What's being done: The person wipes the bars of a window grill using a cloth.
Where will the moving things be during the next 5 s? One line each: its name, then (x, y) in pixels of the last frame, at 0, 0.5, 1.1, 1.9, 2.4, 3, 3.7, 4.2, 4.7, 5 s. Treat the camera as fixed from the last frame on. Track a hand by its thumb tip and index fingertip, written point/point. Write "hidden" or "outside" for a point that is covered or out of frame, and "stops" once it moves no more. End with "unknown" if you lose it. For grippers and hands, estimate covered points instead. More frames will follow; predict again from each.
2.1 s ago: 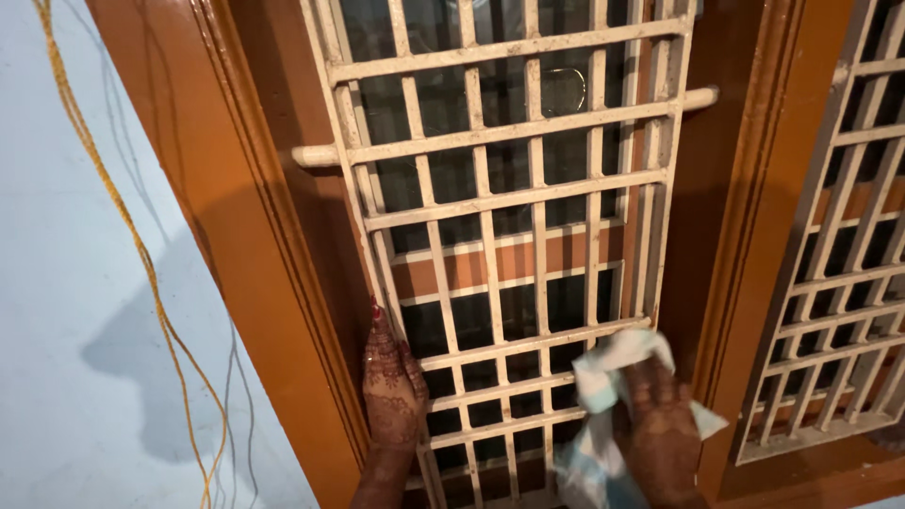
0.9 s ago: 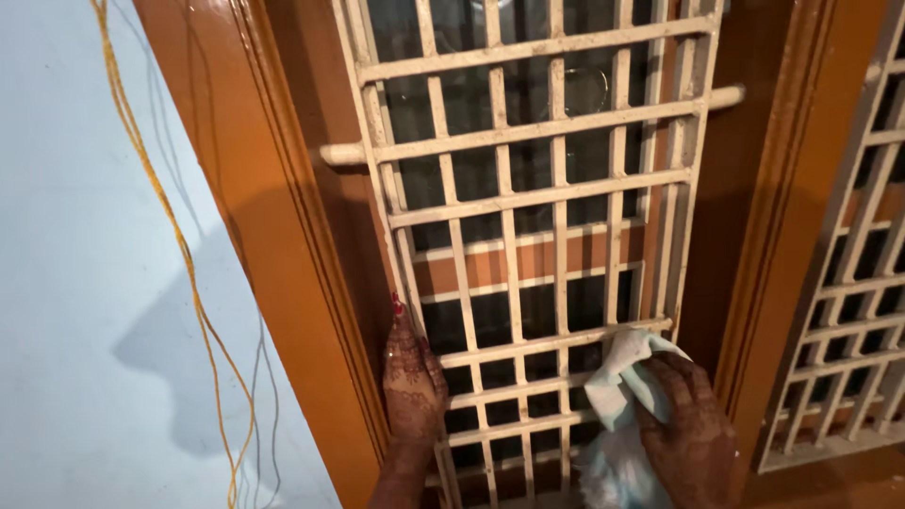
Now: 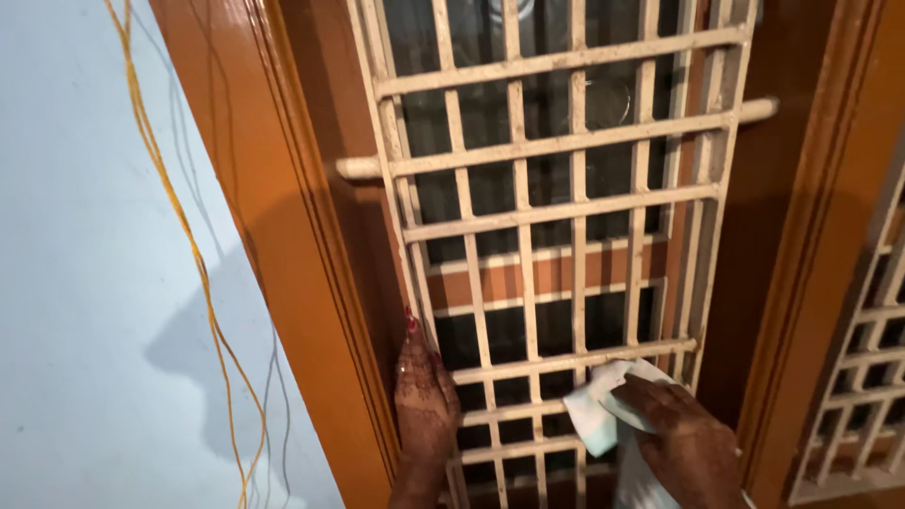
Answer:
white and blue striped cloth: (622, 431) (641, 435) (640, 416) (632, 422) (637, 427) (632, 433) (633, 434) (646, 416) (655, 436) (648, 439)
right hand: (631, 430)/(615, 381) (665, 421)/(637, 393) (644, 376)/(639, 346) (660, 383)/(665, 348) (644, 384)/(651, 346) (641, 374)/(643, 342) (649, 374)/(651, 346) (657, 358)/(660, 319) (645, 375)/(644, 333) (649, 374)/(656, 332)

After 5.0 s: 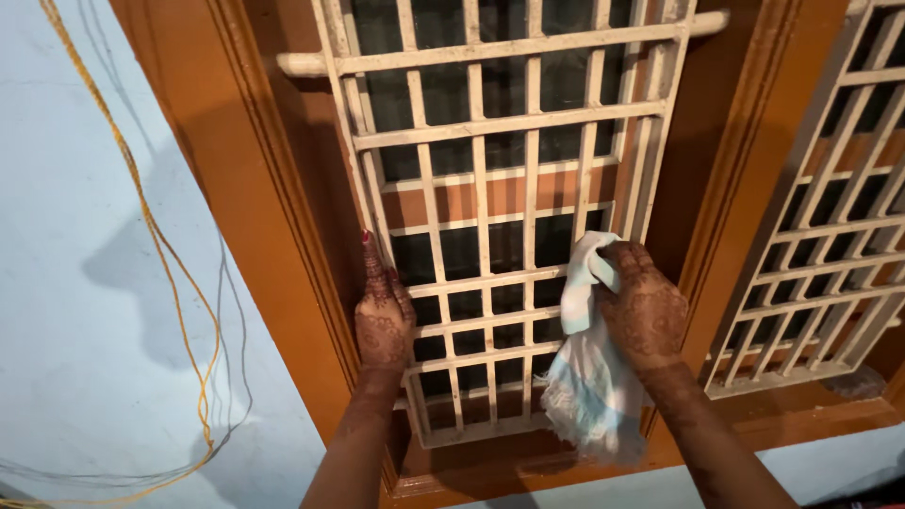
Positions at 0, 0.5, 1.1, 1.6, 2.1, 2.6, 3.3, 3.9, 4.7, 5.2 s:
white and blue striped cloth: (591, 346) (582, 339) (594, 331) (584, 342) (545, 361) (559, 359) (556, 368) (516, 365) (473, 366) (458, 367)
right hand: (598, 289)/(607, 249) (600, 290)/(604, 258) (628, 289)/(641, 257) (616, 297)/(631, 275) (559, 317)/(571, 296) (543, 331)/(552, 304) (573, 373)/(547, 316) (523, 350)/(506, 308) (487, 371)/(465, 329) (474, 373)/(452, 320)

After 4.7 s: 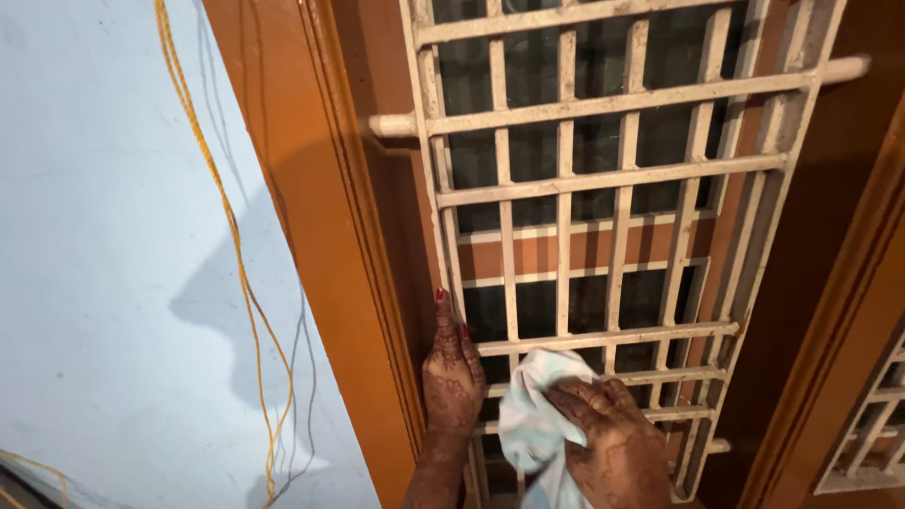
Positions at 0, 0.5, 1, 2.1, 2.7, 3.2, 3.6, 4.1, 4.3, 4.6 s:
white and blue striped cloth: (549, 430) (534, 432) (524, 440) (515, 426) (495, 401) (495, 408) (516, 414) (482, 410) (545, 412) (584, 411)
left hand: (460, 328)/(437, 289) (464, 327)/(442, 288) (463, 326)/(433, 283) (466, 331)/(456, 306) (427, 332)/(458, 316) (433, 338)/(455, 311) (451, 351)/(461, 316) (454, 347)/(462, 314) (456, 346)/(462, 312) (454, 341)/(466, 320)
right hand: (564, 437)/(539, 387) (552, 441)/(527, 378) (526, 400)/(503, 370) (508, 420)/(491, 362) (501, 393)/(476, 341) (495, 419)/(478, 363) (530, 393)/(510, 343) (485, 391)/(476, 346) (573, 399)/(546, 345) (596, 395)/(591, 335)

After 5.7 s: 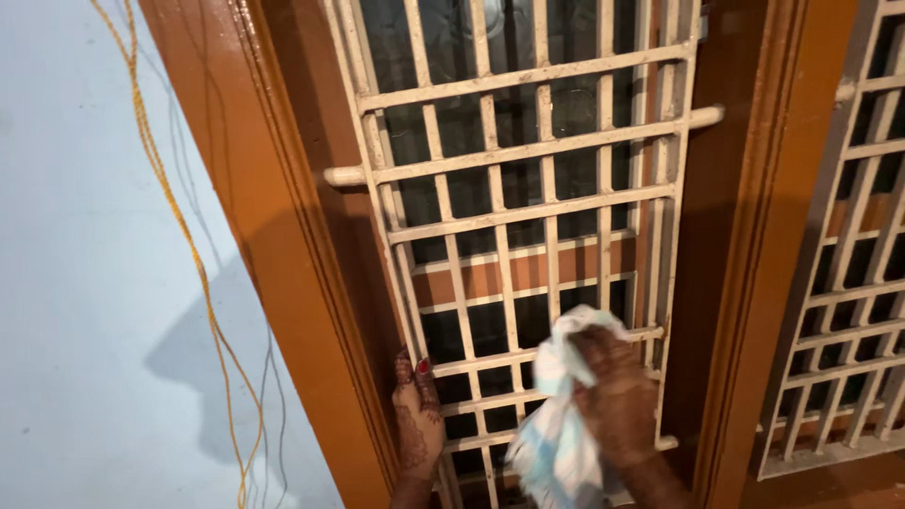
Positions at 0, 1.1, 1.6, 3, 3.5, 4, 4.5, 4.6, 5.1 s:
white and blue striped cloth: (566, 410) (601, 404) (605, 403) (617, 432) (606, 417) (626, 416) (631, 431) (630, 409) (627, 414)
left hand: (396, 370)/(412, 350) (407, 358)/(420, 353) (417, 354)/(430, 351) (410, 359)/(428, 355) (420, 354)/(428, 347) (425, 353)/(422, 344) stops
right hand: (592, 366)/(596, 330) (623, 369)/(625, 325) (626, 361)/(628, 316) (617, 358)/(626, 321) (612, 356)/(620, 315) (629, 352)/(632, 318) (628, 362)/(637, 329) (633, 335)/(642, 304) (627, 383)/(633, 333)

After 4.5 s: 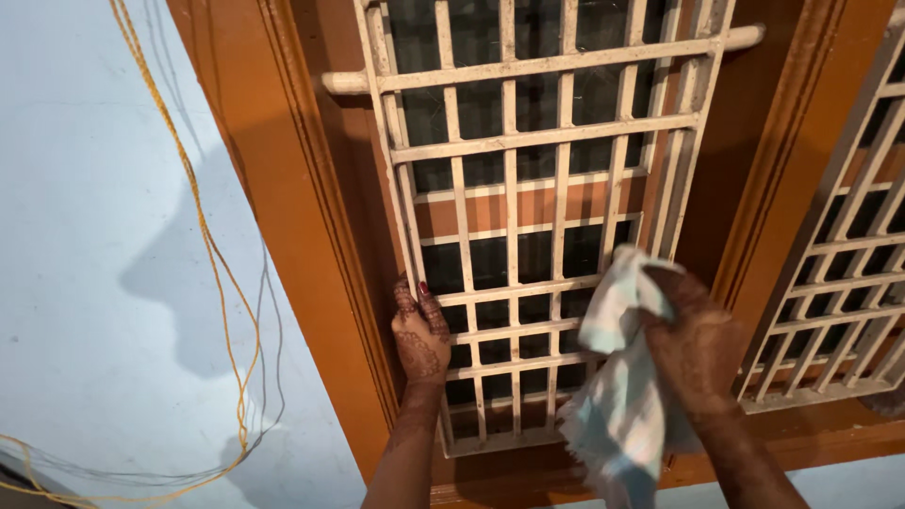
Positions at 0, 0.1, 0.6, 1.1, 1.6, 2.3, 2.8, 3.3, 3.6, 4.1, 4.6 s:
white and blue striped cloth: (625, 373) (628, 352) (623, 356) (616, 300) (633, 342) (605, 366) (572, 303) (552, 334) (506, 344) (517, 316) (477, 318)
left hand: (420, 289)/(416, 278) (419, 291)/(416, 278) (419, 288)/(415, 275) (420, 292)/(417, 280) (419, 291)/(427, 292) (388, 296)/(407, 295) (395, 291)/(423, 299) (402, 289)/(417, 286) (394, 291)/(407, 287) (412, 290)/(416, 280) (433, 288)/(417, 272)
right hand: (630, 305)/(643, 271) (640, 278)/(653, 246) (625, 326)/(638, 276) (609, 259)/(640, 210) (671, 290)/(667, 250) (613, 335)/(589, 289) (583, 272)/(584, 216) (572, 277)/(559, 235) (528, 311)/(530, 258) (517, 294)/(484, 250) (482, 258)/(459, 221)

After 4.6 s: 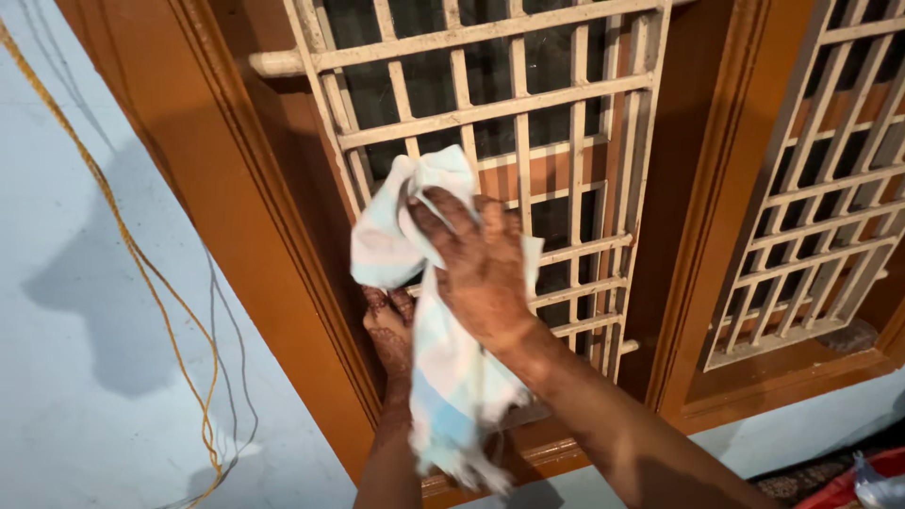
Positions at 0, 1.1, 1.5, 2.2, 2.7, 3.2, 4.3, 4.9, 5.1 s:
white and blue striped cloth: (447, 308) (415, 336) (427, 332) (457, 316) (503, 354) (446, 296) (483, 329) (500, 239) (501, 255)
left hand: (401, 282)/(383, 268) (399, 287)/(391, 262) (399, 293)/(395, 279) (399, 305)/(391, 300) (368, 281)/(399, 294) (381, 289)/(376, 274) (379, 286)/(379, 278) (384, 292)/(383, 282) (385, 294)/(379, 282)
right hand: (447, 246)/(419, 210) (370, 301)/(361, 231) (402, 294)/(376, 246) (431, 281)/(391, 256) (455, 326)/(431, 308) (417, 265)/(416, 201) (462, 298)/(449, 257) (489, 212)/(501, 147) (465, 209)/(491, 128)

